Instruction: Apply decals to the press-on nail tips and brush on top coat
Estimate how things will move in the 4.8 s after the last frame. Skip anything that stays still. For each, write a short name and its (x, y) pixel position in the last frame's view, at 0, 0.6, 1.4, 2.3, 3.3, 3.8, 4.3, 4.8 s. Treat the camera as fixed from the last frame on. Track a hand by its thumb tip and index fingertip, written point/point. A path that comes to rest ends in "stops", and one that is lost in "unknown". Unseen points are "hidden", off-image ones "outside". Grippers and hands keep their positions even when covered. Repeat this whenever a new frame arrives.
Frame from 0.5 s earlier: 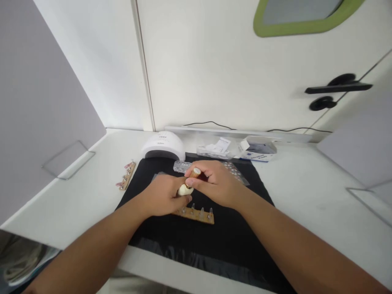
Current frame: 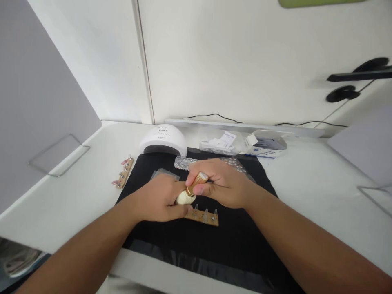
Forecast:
cream nail polish bottle: (186, 198) (185, 193) (192, 237) (192, 211) (190, 207) (191, 214) (195, 214) (193, 212)
gold polish cap with brush: (198, 181) (196, 176) (211, 222) (204, 188) (203, 190) (209, 201) (212, 205) (215, 201)
left hand: (187, 207)/(173, 204) (191, 196)/(178, 203) (205, 264)/(179, 240) (204, 229)/(187, 225) (198, 225)/(183, 220) (199, 233)/(183, 226) (200, 230)/(189, 223) (200, 230)/(187, 221)
right hand: (184, 186)/(189, 191) (187, 171)/(194, 184) (211, 265)/(203, 247) (184, 184)/(218, 200) (193, 191)/(216, 203) (213, 206)/(223, 207) (205, 202)/(231, 214) (213, 208)/(222, 203)

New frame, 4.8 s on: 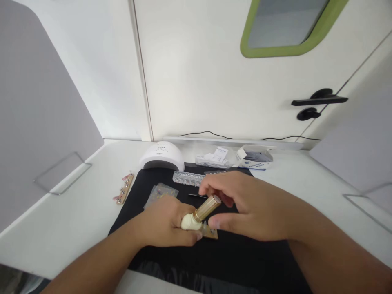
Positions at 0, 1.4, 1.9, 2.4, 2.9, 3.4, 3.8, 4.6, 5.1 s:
cream nail polish bottle: (190, 222) (179, 204) (173, 208) (170, 212) (169, 213) (169, 212) (160, 201) (157, 192) (157, 192)
gold polish cap with brush: (208, 207) (195, 192) (188, 194) (183, 199) (190, 196) (201, 189) (191, 197) (186, 203) (189, 198)
left hand: (197, 239)/(185, 231) (186, 212)/(174, 212) (180, 215)/(166, 216) (175, 216)/(164, 216) (175, 218)/(162, 216) (173, 216)/(162, 217) (166, 208)/(157, 209) (163, 197)/(155, 200) (163, 197)/(154, 200)
right hand: (206, 213)/(214, 208) (203, 194)/(199, 196) (185, 192)/(187, 192) (180, 199)/(180, 196) (184, 191)/(186, 191) (198, 182)/(198, 183) (187, 191)/(190, 192) (183, 199)/(184, 201) (185, 194)/(186, 197)

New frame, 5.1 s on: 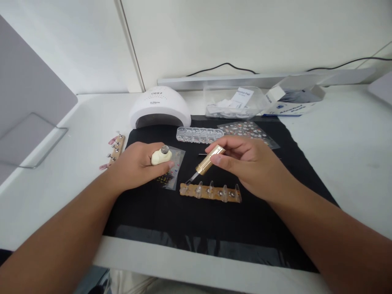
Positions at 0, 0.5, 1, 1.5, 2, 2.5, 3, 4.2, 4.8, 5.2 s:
cream nail polish bottle: (161, 156) (162, 157) (161, 157) (163, 158) (164, 163) (166, 165) (167, 167) (176, 172) stops
gold polish cap with brush: (209, 160) (208, 159) (208, 162) (212, 156) (243, 132) (243, 133) (244, 132) (230, 157) (205, 168) (217, 161)
left hand: (170, 162)/(158, 166) (170, 163)/(158, 166) (170, 162)/(158, 166) (172, 166)/(162, 169) (179, 177)/(178, 180) (181, 180)/(175, 182) (180, 182)/(176, 184) (178, 172)/(166, 178) stops
right hand: (204, 156)/(204, 159) (205, 154)/(204, 157) (203, 157)/(204, 159) (204, 150)/(208, 152) (238, 122)/(236, 126) (240, 123)/(235, 128) (242, 120)/(238, 126) (227, 155)/(227, 147) (202, 168)/(199, 164) (212, 158)/(212, 155)

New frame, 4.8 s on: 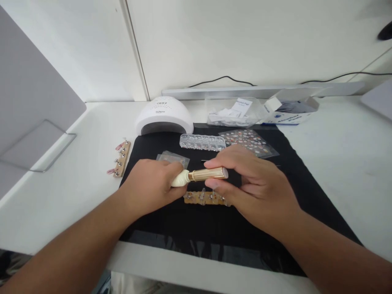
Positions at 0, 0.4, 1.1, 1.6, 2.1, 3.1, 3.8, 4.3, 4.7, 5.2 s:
cream nail polish bottle: (180, 179) (180, 177) (165, 159) (165, 160) (166, 160) (165, 161) (166, 162) (173, 169) (175, 172) (177, 172)
gold polish cap with brush: (208, 174) (219, 168) (208, 177) (209, 181) (208, 181) (213, 178) (218, 175) (238, 152) (233, 157) (215, 166)
left hand: (179, 180)/(171, 183) (182, 180)/(169, 184) (171, 163)/(156, 169) (172, 164)/(156, 168) (172, 164)/(157, 169) (172, 165)/(156, 169) (173, 167)/(157, 171) (176, 174)/(167, 180) (178, 177)/(168, 182) (173, 176)/(175, 177)
right hand: (205, 174)/(203, 170) (215, 165)/(215, 162) (205, 173)/(205, 173) (207, 177)/(206, 178) (206, 178)/(205, 179) (211, 173)/(210, 176) (215, 169)/(216, 172) (236, 147)/(236, 146) (231, 153)/(228, 152) (213, 166)/(213, 165)

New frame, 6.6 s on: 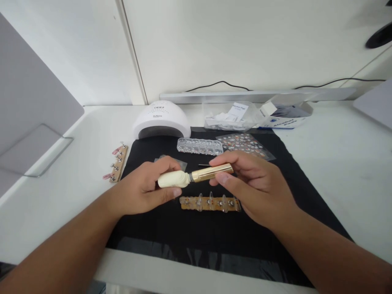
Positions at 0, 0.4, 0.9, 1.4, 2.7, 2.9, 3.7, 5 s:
cream nail polish bottle: (174, 180) (172, 178) (165, 172) (160, 163) (161, 165) stops
gold polish cap with brush: (212, 172) (219, 166) (233, 156) (207, 180) (215, 176) (211, 178) (214, 180) (214, 183)
left hand: (180, 189)/(179, 181) (179, 189)/(178, 179) (174, 182)/(170, 173) (170, 172)/(165, 164) (171, 174)/(166, 167) stops
right hand: (212, 171)/(208, 168) (217, 162)/(217, 160) (229, 148)/(229, 150) (204, 175)/(205, 179) (213, 173)/(211, 173) (212, 175)/(208, 176) (213, 176)/(211, 178) (215, 178)/(211, 183)

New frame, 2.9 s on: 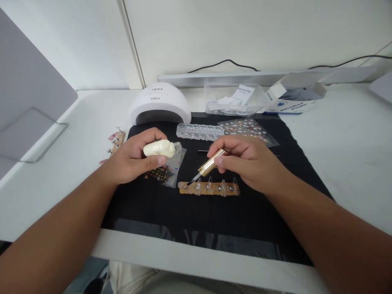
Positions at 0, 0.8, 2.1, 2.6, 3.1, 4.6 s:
cream nail polish bottle: (160, 149) (160, 149) (161, 150) (161, 149) (161, 149) (171, 161)
left hand: (171, 159)/(165, 151) (170, 160)/(166, 152) (170, 160)/(166, 152) (171, 160)/(166, 152) (171, 159)/(166, 152) (182, 174)/(178, 164)
right hand: (214, 158)/(210, 159) (215, 160)/(213, 161) (217, 161)/(213, 166) (217, 164)/(212, 168) (219, 161)/(215, 166) (212, 156)/(207, 152)

